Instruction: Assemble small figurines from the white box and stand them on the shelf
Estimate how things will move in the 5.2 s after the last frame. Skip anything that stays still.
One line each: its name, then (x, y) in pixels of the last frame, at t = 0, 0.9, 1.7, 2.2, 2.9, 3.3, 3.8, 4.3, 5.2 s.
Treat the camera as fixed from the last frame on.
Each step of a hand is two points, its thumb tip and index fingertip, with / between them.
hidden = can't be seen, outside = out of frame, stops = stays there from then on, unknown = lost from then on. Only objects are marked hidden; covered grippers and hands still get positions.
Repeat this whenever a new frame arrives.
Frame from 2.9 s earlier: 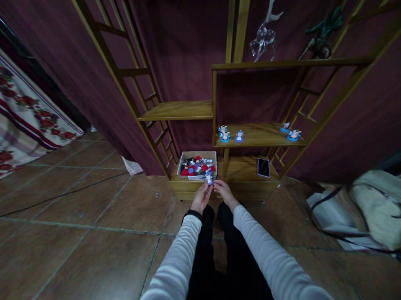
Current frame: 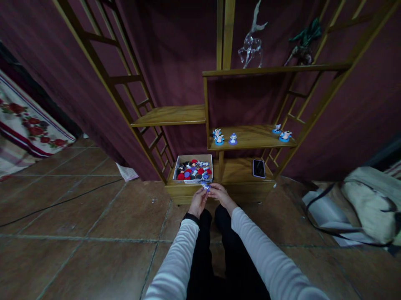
purple and white figurine on a round purple base: (206, 187) (211, 184) (215, 184) (212, 184) (209, 184) (209, 185) (212, 184) (214, 184) (209, 185)

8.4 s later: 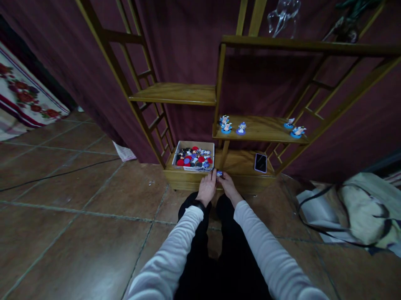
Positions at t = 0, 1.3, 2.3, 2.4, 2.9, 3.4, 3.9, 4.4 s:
purple and white figurine on a round purple base: (219, 174) (213, 174) (232, 167) (238, 161) (260, 126) (255, 129) stops
left hand: (215, 183)/(217, 170) (212, 181)/(211, 176) (213, 181)/(214, 171) (213, 181)/(215, 171) (213, 181)/(215, 176) (213, 182)/(217, 181) stops
right hand: (217, 177)/(217, 174) (217, 176)/(216, 174) (230, 169)/(232, 165) (237, 163)/(239, 158) (259, 128)/(261, 124) (254, 131)/(255, 126) (254, 131)/(256, 126) (252, 134)/(256, 125)

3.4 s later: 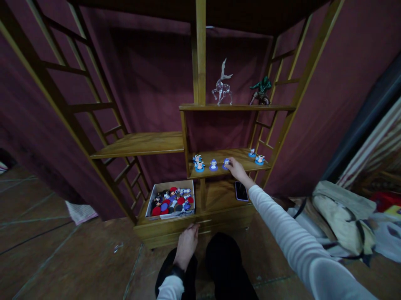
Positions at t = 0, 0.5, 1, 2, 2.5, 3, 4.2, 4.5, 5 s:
round purple figurine base: (164, 207) (164, 207) (164, 207) (164, 207) (164, 207) (164, 207) (167, 198) (168, 196) (170, 194)
left hand: (197, 230)/(201, 226) (195, 230)/(200, 227) (195, 230)/(199, 228) (182, 225)/(186, 222) (158, 199)/(156, 196) (149, 198)/(146, 195) (163, 207)/(166, 205) (169, 197)/(169, 197) (167, 194)/(171, 195)
right hand: (226, 166)/(226, 161) (226, 166)/(227, 161) (225, 169)/(227, 160) (233, 171)/(236, 163) (191, 209)/(186, 207) (188, 204)/(183, 206) (184, 205)/(182, 203) (181, 198)/(181, 199) (179, 192)/(180, 192)

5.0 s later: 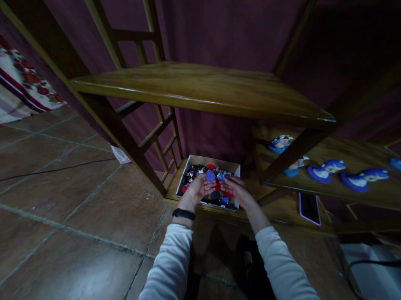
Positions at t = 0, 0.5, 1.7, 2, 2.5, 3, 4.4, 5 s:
round purple figurine base: (211, 176) (214, 178) (209, 181) (207, 181) (207, 182) (208, 181) (213, 180) (220, 184)
left hand: (207, 175)/(211, 179) (213, 177)/(215, 178) (218, 180)/(217, 180) (218, 179)/(215, 181) (219, 178)/(215, 183) (220, 177)/(217, 183) stops

